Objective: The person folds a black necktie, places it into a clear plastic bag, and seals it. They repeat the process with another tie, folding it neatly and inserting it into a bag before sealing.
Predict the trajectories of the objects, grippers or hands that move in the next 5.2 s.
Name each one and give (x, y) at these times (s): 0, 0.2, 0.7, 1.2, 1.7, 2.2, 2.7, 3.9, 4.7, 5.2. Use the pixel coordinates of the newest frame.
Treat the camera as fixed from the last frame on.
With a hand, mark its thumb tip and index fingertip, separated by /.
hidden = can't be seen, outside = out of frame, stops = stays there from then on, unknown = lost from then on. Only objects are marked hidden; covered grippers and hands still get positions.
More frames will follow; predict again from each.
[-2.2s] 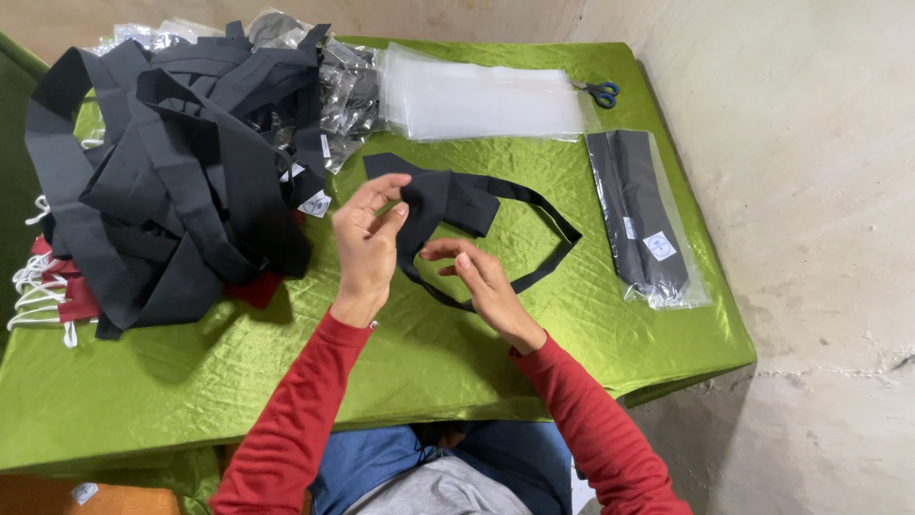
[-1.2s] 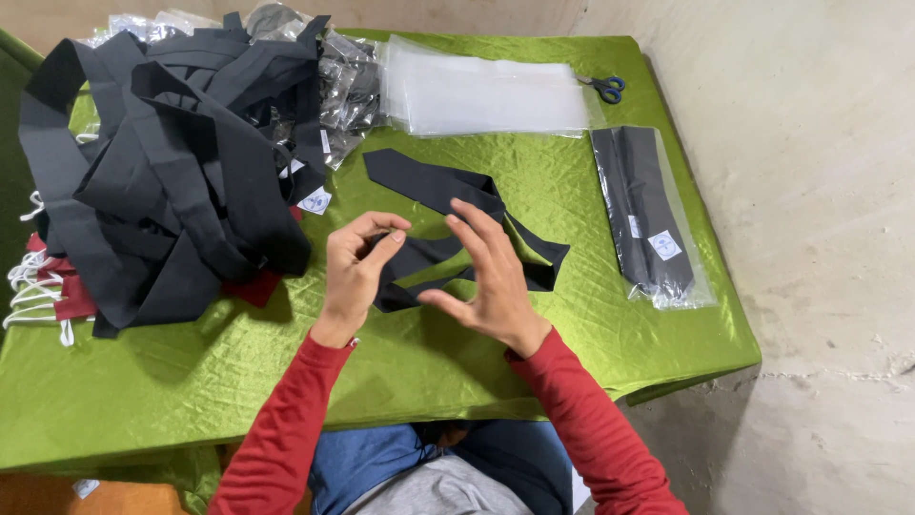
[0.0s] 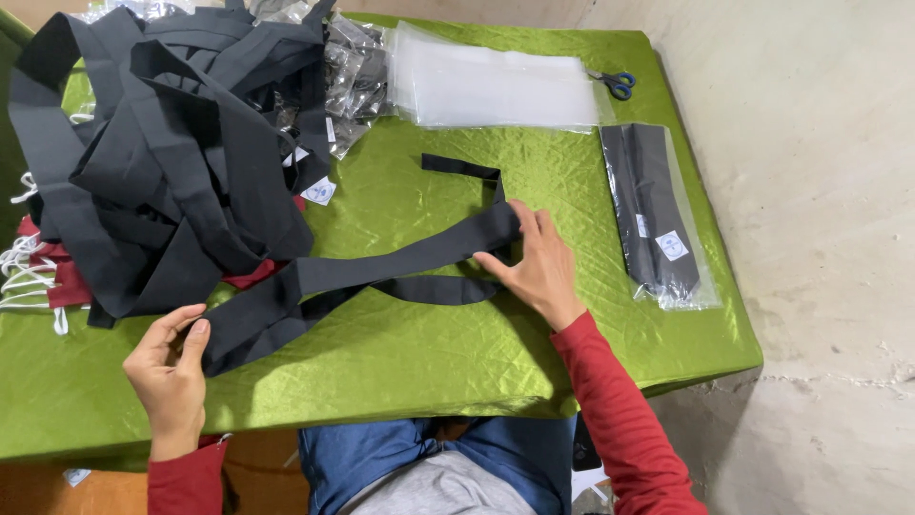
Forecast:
black necktie: (375, 269) (365, 268) (352, 264) (358, 259) (353, 260) (350, 265) (359, 268) (354, 274) (355, 267) (431, 268)
left hand: (204, 322)/(199, 309) (192, 321)/(189, 305) (176, 327)/(158, 308) (164, 331)/(171, 309) (175, 335)/(179, 312) (172, 336)/(179, 312) (164, 337)/(175, 315) (134, 341)/(112, 320) (148, 332)/(128, 312) (244, 347)/(229, 317)
right hand: (476, 253)/(511, 202) (514, 243)/(507, 203) (490, 245)/(494, 205) (547, 193)/(564, 174) (529, 211)/(505, 189) (526, 227)/(521, 202) (565, 184)/(565, 183) (598, 197)/(599, 199) (463, 201)/(479, 212) (631, 152)/(633, 152)

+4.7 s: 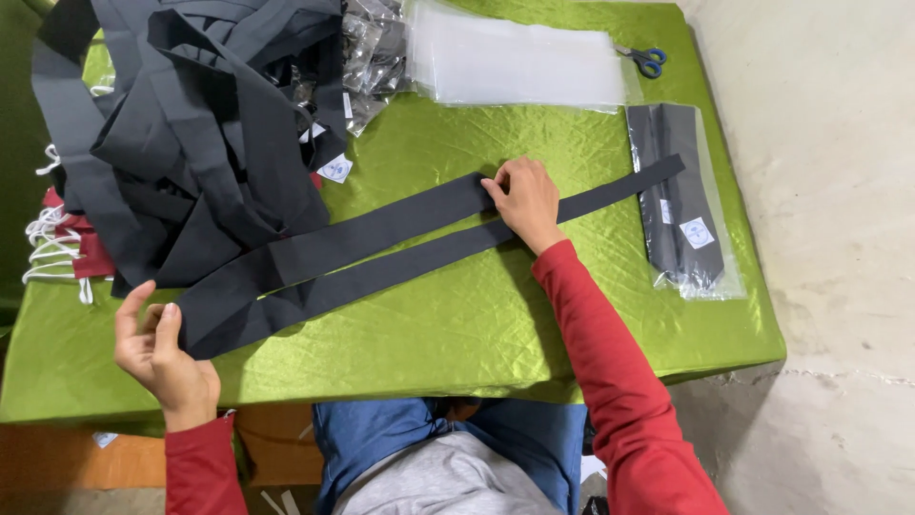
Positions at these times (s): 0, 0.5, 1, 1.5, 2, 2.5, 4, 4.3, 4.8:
black necktie: (375, 246) (452, 249) (484, 243) (456, 249) (405, 249) (408, 247) (417, 247) stops
left hand: (172, 306)/(153, 286) (266, 323)/(251, 293) (315, 290)/(291, 286) (301, 301)/(298, 294) (169, 354)/(178, 331) (202, 331)/(192, 302) (198, 310)/(184, 308) (204, 315)/(194, 306) (198, 317)/(196, 308)
right hand: (485, 181)/(501, 192) (665, 130)/(667, 130) (638, 180)/(630, 151) (611, 205)/(606, 195) (621, 217)/(609, 202) (599, 181)/(612, 184) (637, 166)/(643, 170) (647, 169)/(656, 166) (644, 171)/(657, 156)

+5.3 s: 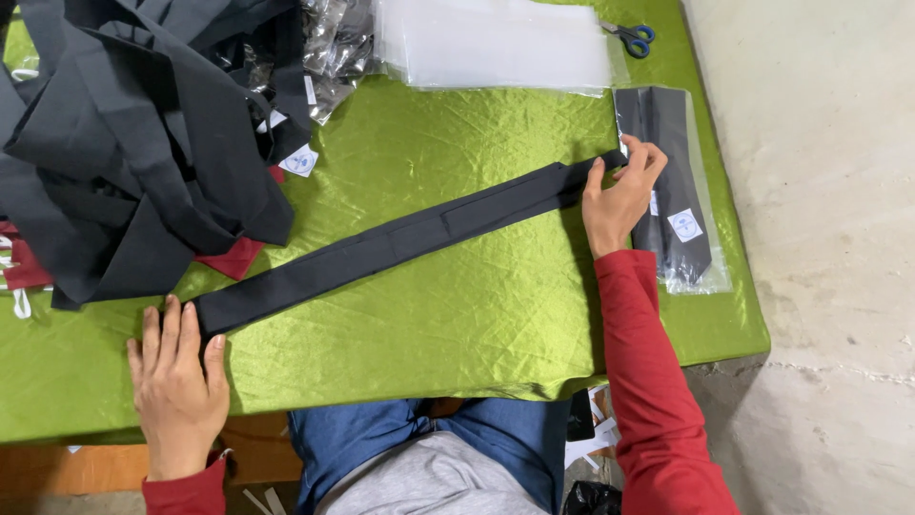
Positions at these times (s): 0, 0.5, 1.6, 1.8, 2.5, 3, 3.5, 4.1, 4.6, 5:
black necktie: (383, 248) (380, 249) (384, 252) (379, 253) (363, 258) (360, 260) (365, 259) (367, 255) (362, 258) (370, 250)
left hand: (218, 339)/(188, 304) (202, 335)/(164, 320) (207, 339)/(182, 317) (207, 338)/(174, 320) (495, 246)/(484, 200) (488, 225)/(486, 205) (498, 239)/(498, 212) (508, 263)/(500, 215) (508, 264)/(500, 215) (410, 278)/(387, 229)
right hand: (603, 159)/(620, 142) (582, 172)/(586, 163) (544, 212)/(568, 150) (544, 207)/(531, 180) (524, 210)/(535, 190) (531, 204)/(539, 190) (542, 190)/(543, 172) (519, 200)/(517, 164) (529, 196)/(530, 159) (504, 210)/(497, 176)

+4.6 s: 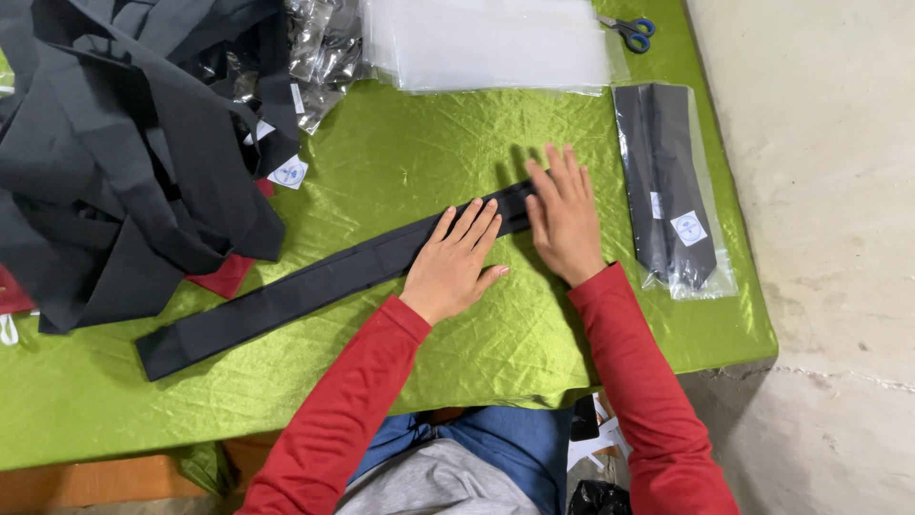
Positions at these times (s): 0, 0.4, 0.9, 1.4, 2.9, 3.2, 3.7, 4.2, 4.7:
black necktie: (360, 266) (368, 258) (367, 267) (371, 265) (483, 219) (479, 224) (489, 233) (497, 228) (522, 172)
left hand: (509, 269)/(499, 219) (409, 286)/(385, 236) (232, 374)/(174, 330) (169, 353)/(138, 353) (408, 294)/(403, 264) (423, 299)/(410, 272) (435, 294)/(431, 276) (439, 308)/(428, 271) (487, 272)/(491, 258)
right hand: (529, 198)/(528, 161) (503, 213)/(495, 179) (504, 217)/(502, 180) (508, 214)/(505, 176) (554, 183)/(568, 158) (559, 189)/(579, 163) (543, 185)/(575, 165) (568, 167)/(605, 131) (567, 127)/(606, 68)

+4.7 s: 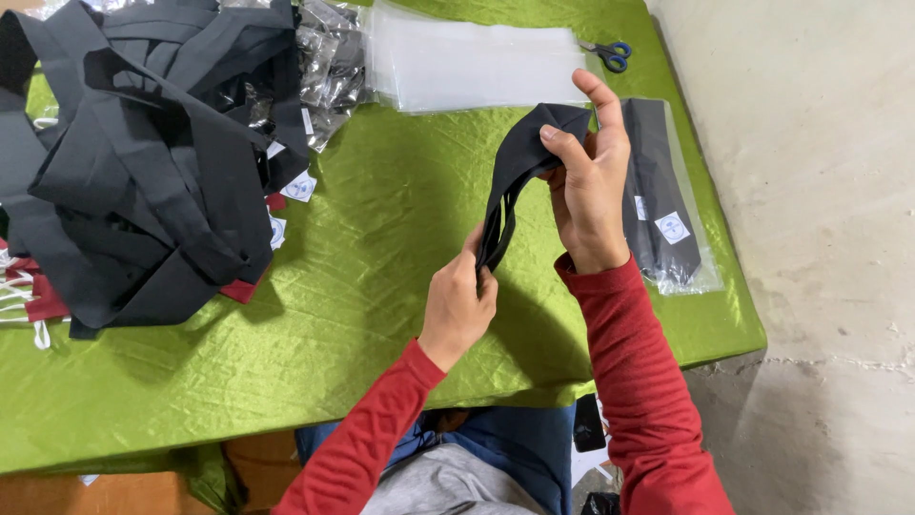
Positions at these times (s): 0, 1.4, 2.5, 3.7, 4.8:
black necktie: (508, 175) (462, 237) (452, 223) (463, 243) (457, 257)
left hand: (481, 271)/(484, 258) (485, 289)/(483, 244) (465, 230)/(440, 190) (443, 354)/(434, 297) (459, 415)/(465, 348)
right hand: (543, 130)/(575, 78) (440, 183)/(441, 200) (447, 179)/(448, 186) (475, 169)/(476, 165) (443, 257)/(436, 215)

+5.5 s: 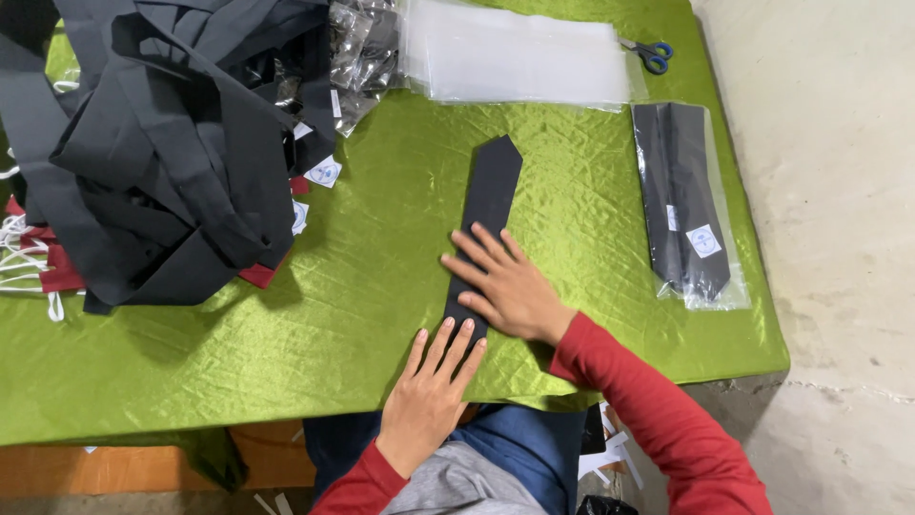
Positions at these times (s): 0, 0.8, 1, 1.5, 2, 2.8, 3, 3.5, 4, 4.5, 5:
black necktie: (482, 236) (482, 236) (482, 236) (482, 236) (482, 236) (482, 236) (483, 234) (481, 206) (477, 208) (476, 204) (518, 188)
left hand: (462, 399)/(483, 339) (464, 400)/(485, 345) (468, 406)/(484, 341) (489, 248)/(500, 230) (500, 352)/(505, 296) (473, 196)/(458, 180) (477, 195)/(466, 187) (466, 168)/(460, 165) (460, 184)/(445, 142) (474, 191)/(454, 143) (517, 283)/(520, 250)
right hand: (458, 300)/(442, 256) (447, 335)/(423, 289) (464, 208)/(459, 169) (471, 162)/(485, 131) (474, 163)/(482, 135) (476, 162)/(502, 116) (480, 161)/(497, 119) (486, 147)/(482, 162) (496, 144)/(487, 160) (487, 148)/(481, 155) (530, 131)/(524, 143)

